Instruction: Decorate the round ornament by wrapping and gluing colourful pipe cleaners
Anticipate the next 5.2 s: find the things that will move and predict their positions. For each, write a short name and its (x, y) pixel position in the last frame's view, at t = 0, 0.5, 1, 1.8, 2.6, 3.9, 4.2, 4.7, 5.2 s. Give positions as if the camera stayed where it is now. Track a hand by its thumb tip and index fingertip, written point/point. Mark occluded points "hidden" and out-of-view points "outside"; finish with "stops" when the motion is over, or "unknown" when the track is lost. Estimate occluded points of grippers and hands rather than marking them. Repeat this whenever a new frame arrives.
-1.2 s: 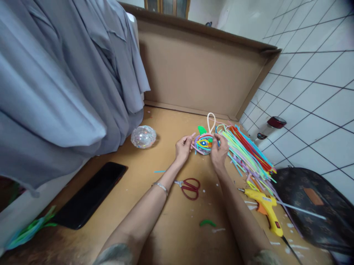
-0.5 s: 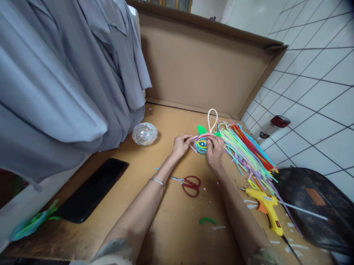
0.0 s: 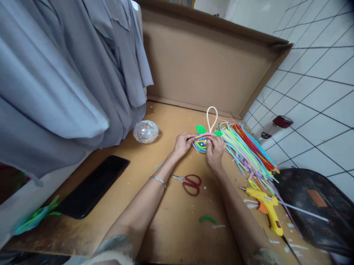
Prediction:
right hand: (209, 141)/(205, 139) (210, 141)/(205, 139) (211, 140)/(207, 138) (212, 139)/(209, 136) (215, 140)/(211, 136) (207, 139)/(206, 136) (213, 138)/(211, 133) (209, 139)/(207, 134) (208, 140)/(205, 134)

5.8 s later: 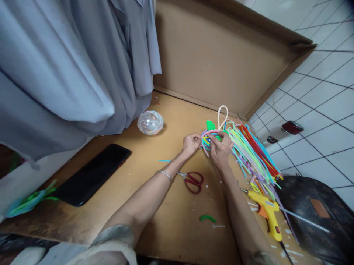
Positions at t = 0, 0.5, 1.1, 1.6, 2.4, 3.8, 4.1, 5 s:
long pink pipe cleaner: (206, 132) (205, 133) (205, 133) (206, 132) (205, 133) (212, 133) stops
left hand: (201, 140)/(202, 141) (200, 140)/(202, 141) (201, 141)/(203, 141) (201, 143)/(204, 142) (201, 142)/(202, 139) (200, 138)/(202, 141) (200, 138)/(201, 141) (209, 138)/(202, 132)
right hand: (212, 141)/(207, 135) (206, 142)/(206, 133) (206, 142)/(207, 133) (207, 141)/(207, 134) (209, 141)/(206, 134) (235, 134)/(232, 132) (236, 135)/(234, 136) (233, 135)/(232, 136)

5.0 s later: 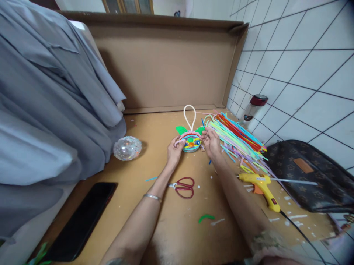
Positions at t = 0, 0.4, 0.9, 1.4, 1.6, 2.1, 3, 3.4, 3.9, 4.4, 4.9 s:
long pink pipe cleaner: (189, 133) (189, 133) (189, 133) (190, 135) (190, 135) (190, 134) (190, 149) (189, 159) (192, 163) (196, 163) (197, 156)
right hand: (206, 128)/(206, 129) (208, 132)/(206, 130) (202, 146)/(201, 147) unknown

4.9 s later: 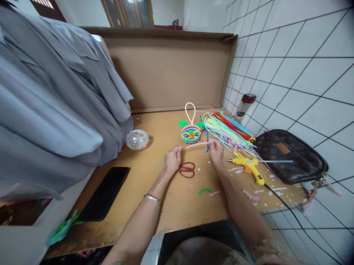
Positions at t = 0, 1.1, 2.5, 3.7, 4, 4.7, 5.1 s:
long pink pipe cleaner: (196, 144) (193, 152) hidden hidden hidden hidden hidden
short curved green pipe cleaner: (205, 190) (205, 190) (205, 190) (219, 170) (215, 168) hidden hidden
short straight pink pipe cleaner: (220, 165) (220, 165) (220, 165) (218, 163) (213, 163) hidden hidden
left hand: (180, 148)/(181, 153) (190, 154)/(191, 156) (193, 156)/(193, 161) (191, 156)/(192, 158) stops
right hand: (210, 141)/(209, 146) (192, 152)/(192, 155) (215, 138)/(215, 136) (225, 172)/(225, 170) (223, 171)/(220, 169) (246, 193)/(248, 195) (220, 185)/(221, 190)

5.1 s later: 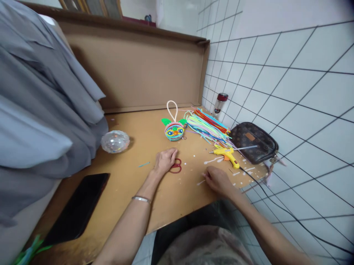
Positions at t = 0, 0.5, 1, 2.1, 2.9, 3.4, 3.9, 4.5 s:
left hand: (175, 151)/(177, 153) (176, 151)/(177, 154) (176, 151)/(178, 153) (177, 151)/(173, 160) stops
right hand: (205, 174)/(207, 177) (209, 155)/(211, 158) (219, 140)/(215, 140) (188, 152)/(186, 154) (214, 128)/(212, 128) (214, 129)/(212, 130) (212, 124)/(209, 124) (209, 125)/(209, 126)

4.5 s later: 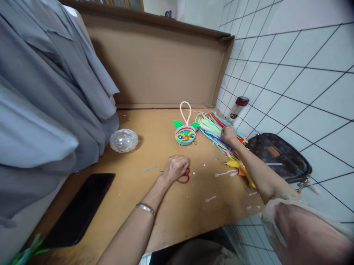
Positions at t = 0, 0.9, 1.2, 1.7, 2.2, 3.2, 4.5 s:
light green pipe cleaner: hidden (178, 122) (181, 149) (185, 148) (179, 133) stops
left hand: (186, 160)/(184, 168) (182, 155)/(184, 150) (180, 153)/(182, 151) (178, 150)/(178, 151) (174, 138)/(175, 138) (173, 136)/(175, 136) (173, 136)/(175, 135)
right hand: (224, 131)/(223, 133) (202, 131)/(198, 132) (186, 153)/(183, 154) (203, 148)/(200, 148) (199, 134)/(197, 133) (199, 136)/(194, 133) (198, 134)/(193, 131)

